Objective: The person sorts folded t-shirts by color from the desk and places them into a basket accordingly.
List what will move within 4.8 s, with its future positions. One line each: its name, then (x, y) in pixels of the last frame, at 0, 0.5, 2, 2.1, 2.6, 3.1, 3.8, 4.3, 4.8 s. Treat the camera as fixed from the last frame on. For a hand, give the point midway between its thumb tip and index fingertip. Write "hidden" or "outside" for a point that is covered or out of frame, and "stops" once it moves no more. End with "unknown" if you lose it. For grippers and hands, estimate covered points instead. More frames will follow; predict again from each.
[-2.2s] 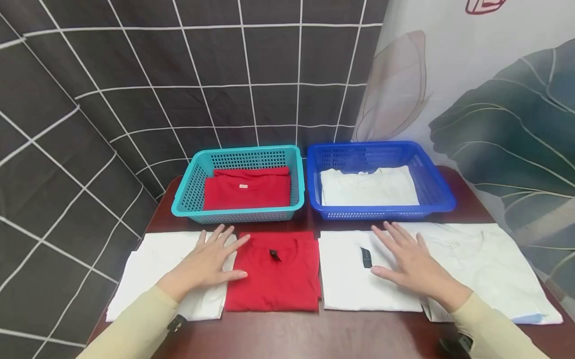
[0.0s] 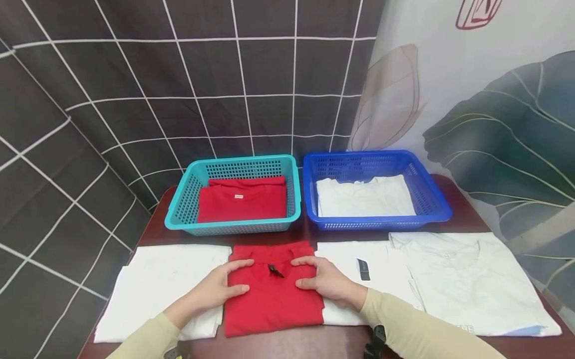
folded red t-shirt with black tag: (273, 288) (271, 283) (241, 181) (240, 182) (242, 188) (242, 196) (247, 201) stops
left hand: (255, 276) (249, 273) (222, 172) (222, 174) (225, 177) (227, 188) (192, 207) (182, 260) (184, 293)
right hand: (296, 275) (298, 273) (266, 171) (264, 172) (262, 181) (261, 188) (259, 206) (232, 260) (196, 305)

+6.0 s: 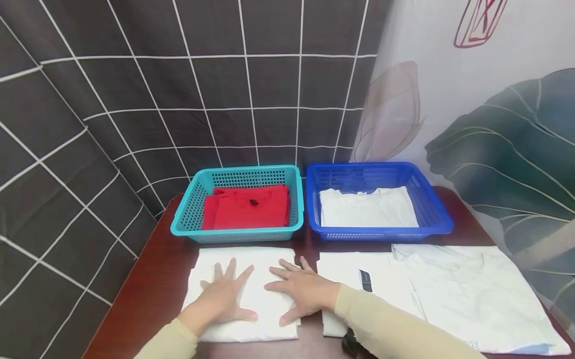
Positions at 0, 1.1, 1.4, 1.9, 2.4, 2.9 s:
plain folded white t-shirt: (243, 292) (251, 290) (252, 290) (253, 288) (253, 289) (277, 290)
left hand: (257, 293) (218, 279) (222, 281) (226, 281) (226, 279) (242, 276)
right hand: (273, 307) (297, 278) (293, 279) (284, 276) (289, 275) (321, 275)

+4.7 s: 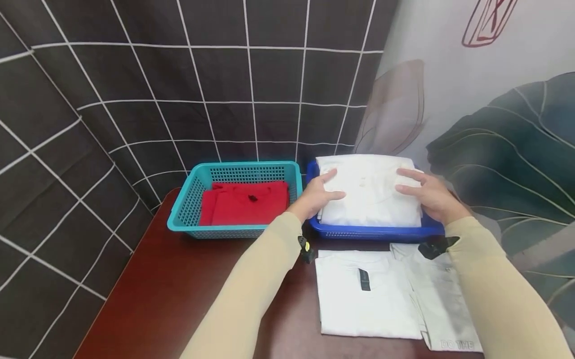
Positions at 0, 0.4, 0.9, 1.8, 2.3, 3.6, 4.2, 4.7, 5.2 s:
plain folded white t-shirt: (367, 191) (370, 193) (369, 203) stops
folded white t-shirt with black tag: (367, 293) (367, 293) (367, 293) (367, 293) (366, 294) (307, 291) stops
left hand: (346, 180) (347, 183) (343, 183) (353, 288) (350, 301) unknown
right hand: (402, 179) (400, 183) (405, 179) (374, 270) (364, 292) (306, 290) (336, 272) (343, 272) (336, 272)

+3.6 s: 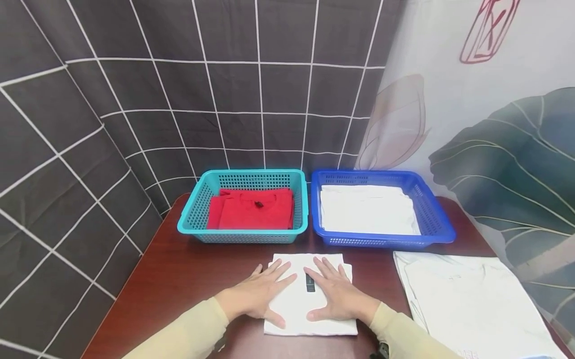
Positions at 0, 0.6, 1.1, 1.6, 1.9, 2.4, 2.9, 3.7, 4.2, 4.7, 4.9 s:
folded white t-shirt with black tag: (310, 293) (311, 293) (311, 293) (310, 295) (310, 296) (311, 295) (315, 286) (346, 235) (364, 200) (369, 195) (369, 200)
right hand: (309, 293) (338, 276) (346, 277) (338, 276) (336, 278) (332, 285) (338, 279) (372, 231) (390, 193) (392, 183) (392, 191)

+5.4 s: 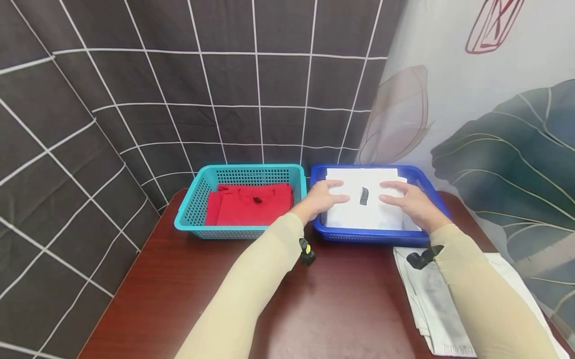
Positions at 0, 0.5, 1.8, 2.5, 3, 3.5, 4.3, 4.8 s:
folded white t-shirt with blue print: (454, 303) (454, 303) (452, 310) (459, 311) (434, 312) (406, 314) (359, 316) (345, 318)
left hand: (351, 189) (342, 186) (440, 324) (429, 330) (405, 327) (375, 325) (317, 322) (296, 322)

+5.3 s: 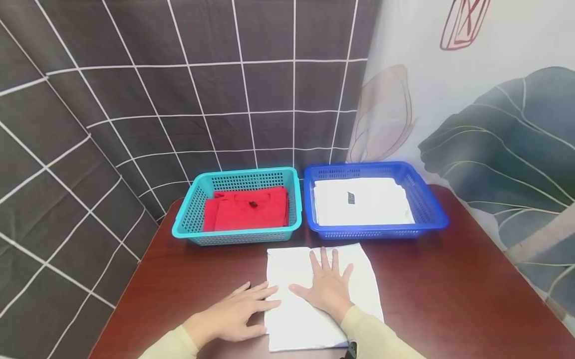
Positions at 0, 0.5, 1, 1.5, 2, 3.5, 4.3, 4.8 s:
folded white t-shirt with blue print: (323, 296) (316, 296) (317, 296) (317, 298) (317, 297) (334, 258) (368, 198) (376, 186)
left hand: (278, 318) (271, 318) (286, 287) (284, 286) (286, 287) (296, 246) (335, 184) (346, 174)
right hand: (305, 269) (297, 268) (341, 265) (345, 276) (344, 281) (368, 243) (400, 180) (405, 167)

